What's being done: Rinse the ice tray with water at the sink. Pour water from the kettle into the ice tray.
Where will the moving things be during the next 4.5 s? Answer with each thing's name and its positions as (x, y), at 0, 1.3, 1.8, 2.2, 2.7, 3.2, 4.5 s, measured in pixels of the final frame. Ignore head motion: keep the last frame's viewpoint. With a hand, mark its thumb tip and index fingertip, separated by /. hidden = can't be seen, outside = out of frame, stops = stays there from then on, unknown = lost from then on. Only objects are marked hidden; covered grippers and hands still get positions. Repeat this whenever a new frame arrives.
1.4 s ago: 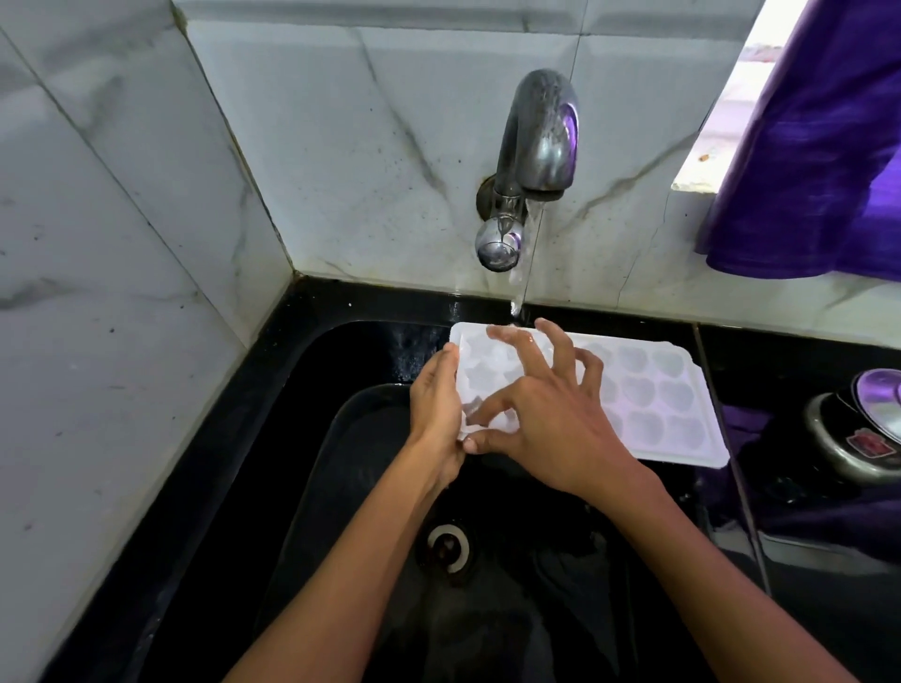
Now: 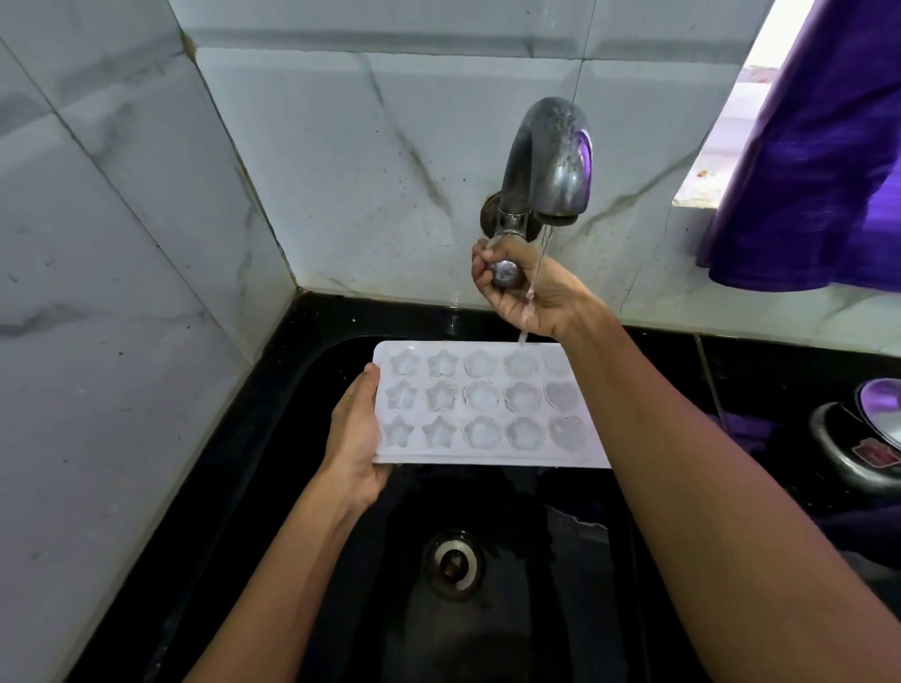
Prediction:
white plastic ice tray: (501, 404) (486, 580) (473, 610) (496, 615) outside outside outside
left hand: (378, 364)/(413, 366) (352, 533)/(384, 541) (353, 555)/(394, 566) (281, 546)/(361, 527) (281, 651)/(371, 612) outside outside
right hand: (475, 256)/(479, 245) (616, 609)/(603, 586) (610, 669)/(606, 656) outside outside outside outside

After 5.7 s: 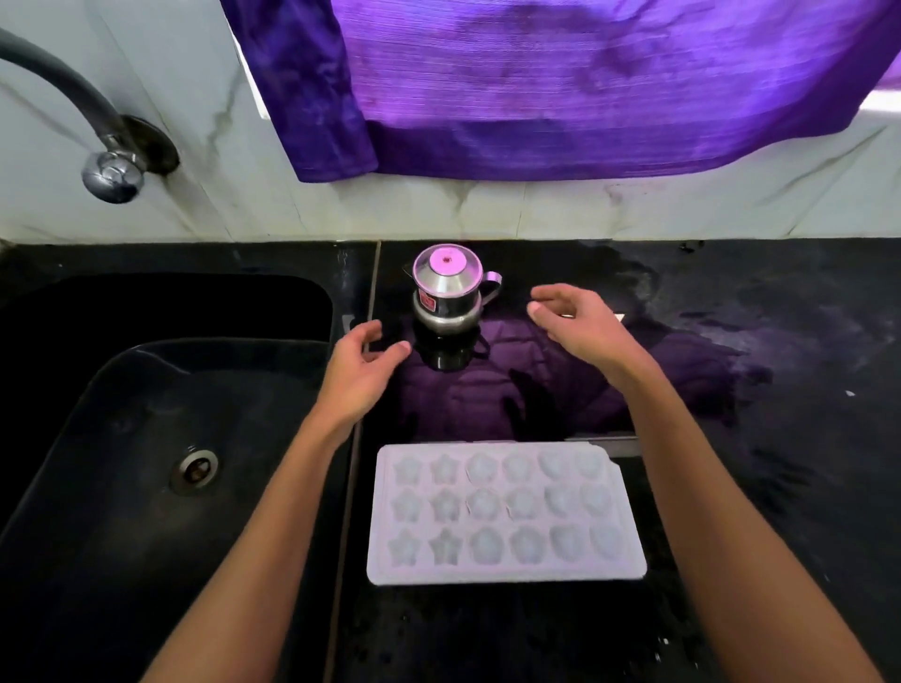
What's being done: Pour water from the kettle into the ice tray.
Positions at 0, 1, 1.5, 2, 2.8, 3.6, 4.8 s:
small steel kettle with lid: (449, 287) (493, 302) (670, 426) (713, 492) (720, 491) (728, 498) (743, 523)
left hand: (407, 343)/(381, 319) (498, 313)/(469, 276) (669, 436)/(632, 380) (708, 512)/(681, 460) (700, 501)/(684, 456) (720, 524)/(687, 463) (735, 550)/(702, 483)
right hand: (526, 303)/(527, 290) (514, 298)/(536, 324) (706, 463)/(743, 457) (744, 534)/(797, 514) (748, 531)/(806, 516) (774, 522)/(817, 537) (789, 535)/(813, 530)

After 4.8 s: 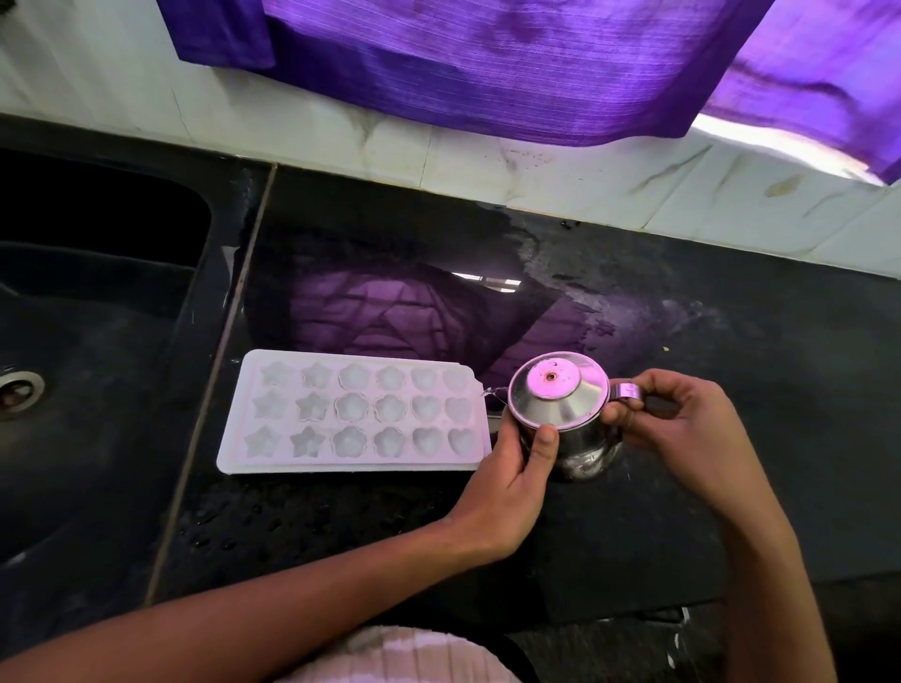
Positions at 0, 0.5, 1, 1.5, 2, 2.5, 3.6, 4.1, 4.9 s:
small steel kettle with lid: (566, 410) (570, 401) (563, 445) (565, 448) (571, 449) (575, 414) (521, 367) (524, 358) (531, 395)
left hand: (555, 423)/(542, 384) (560, 421)/(526, 368) (549, 457)/(534, 409) (544, 458)/(533, 415) (556, 464)/(541, 409) (564, 438)/(533, 376) (495, 381)/(503, 351) (500, 371)/(500, 336) (508, 412)/(509, 373)
right hand: (595, 412)/(612, 410) (597, 406)/(607, 399) (592, 445)/(600, 436) (591, 452)/(602, 444) (607, 461)/(602, 427) (622, 436)/(619, 406) (543, 361)/(545, 342) (550, 356)/(554, 332) (554, 390)/(555, 367)

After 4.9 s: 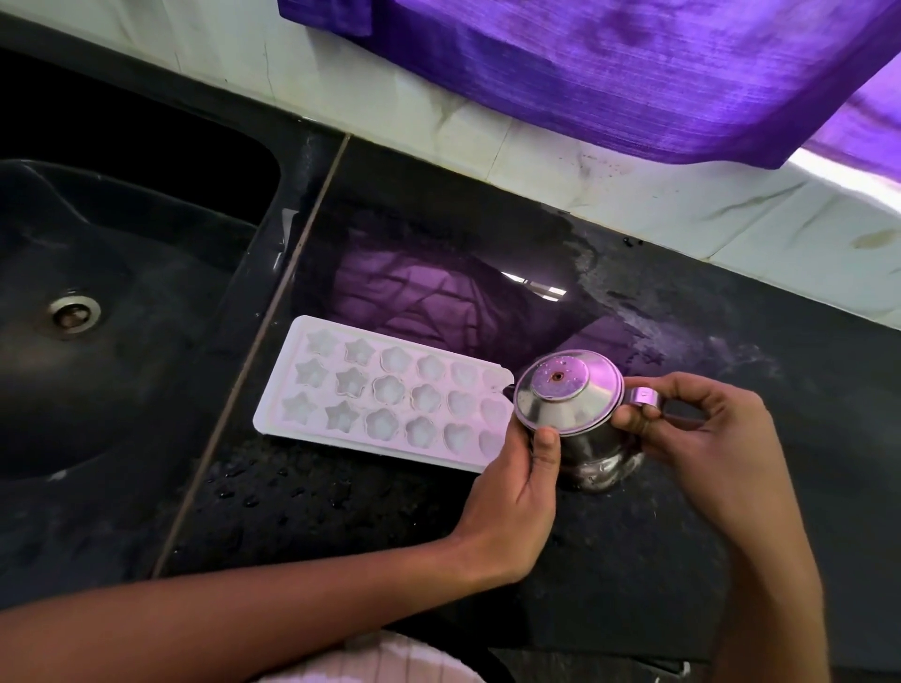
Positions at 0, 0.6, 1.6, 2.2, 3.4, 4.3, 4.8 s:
small steel kettle with lid: (579, 414) (585, 415) (583, 447) (586, 443) (531, 363) (536, 355) (536, 382)
left hand: (552, 426)/(556, 386) (560, 429)/(563, 388) (565, 468)/(556, 418) (575, 468)/(558, 411) (508, 379)/(506, 346) (521, 378)/(503, 334) (518, 411)/(499, 365)
right hand: (605, 414)/(612, 390) (615, 416)/(622, 391) (614, 450)/(615, 421) (623, 452)/(624, 435) (556, 358)/(562, 341) (576, 362)/(573, 335) (564, 378)/(566, 359)

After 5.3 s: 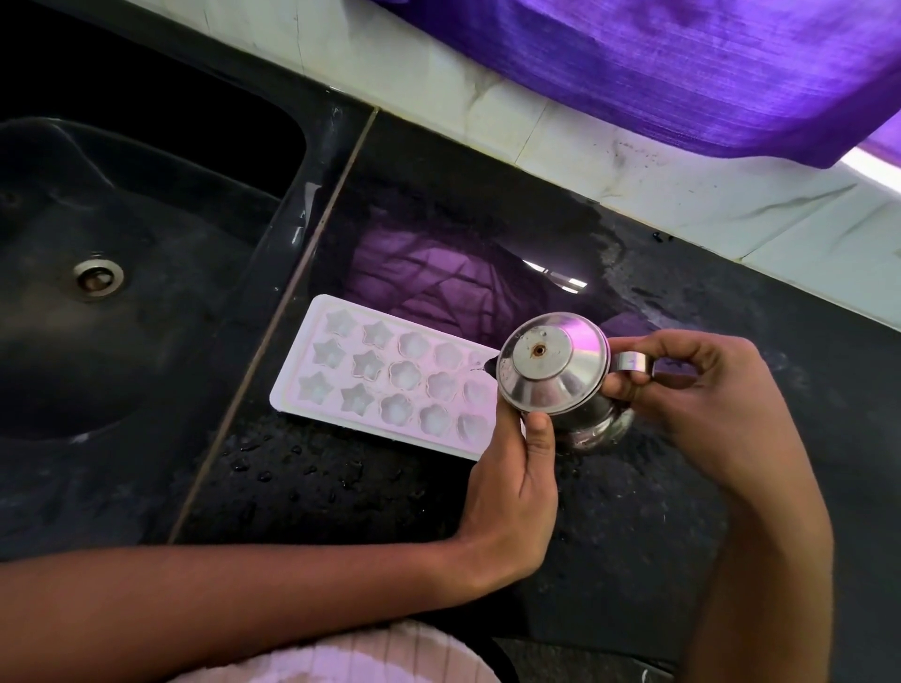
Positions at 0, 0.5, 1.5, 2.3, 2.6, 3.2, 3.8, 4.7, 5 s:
small steel kettle with lid: (562, 377) (560, 381) (564, 408) (550, 355) (525, 347) (520, 344) (521, 337) (519, 365) (519, 367)
left hand: (546, 412)/(529, 358) (563, 420)/(517, 351) (556, 456)/(529, 384) (540, 388)/(497, 325) (513, 369)/(490, 317) (504, 362)/(489, 321) (509, 359)/(490, 312) (515, 401)/(505, 358) (514, 401)/(505, 360)
right hand: (596, 379)/(599, 357) (605, 397)/(608, 389) (601, 411)/(599, 398) (597, 365)/(599, 355) (563, 342)/(567, 330) (550, 330)/(553, 317) (556, 332)/(558, 313) (543, 355)/(544, 334) (543, 356)/(543, 338)

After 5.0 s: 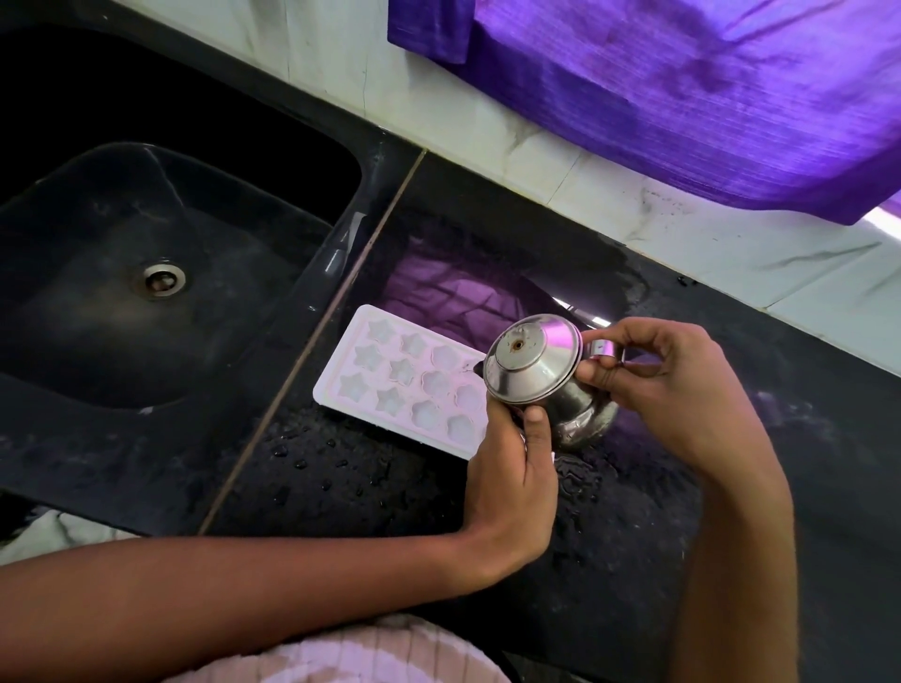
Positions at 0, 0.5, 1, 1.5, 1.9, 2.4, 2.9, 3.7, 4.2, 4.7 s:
small steel kettle with lid: (548, 377) (548, 368) (534, 385) (537, 390) (543, 384) (538, 362) (506, 336) (502, 333) (509, 326) (504, 335)
left hand: (541, 408)/(533, 374) (556, 405)/(536, 349) (568, 440)/(527, 380) (571, 446)/(526, 380) (580, 440)/(524, 371) (560, 410)/(506, 340) (512, 359)/(475, 312) (503, 359)/(481, 321) (519, 356)/(484, 302) (528, 376)/(477, 313)
right hand: (571, 367)/(572, 351) (585, 371)/(585, 357) (565, 380)/(560, 364) (565, 381)/(561, 366) (575, 381)/(583, 374) (582, 366)/(583, 359) (538, 332)/(551, 332) (529, 315)/(534, 314) (550, 318)/(541, 301) (542, 326)/(528, 310)

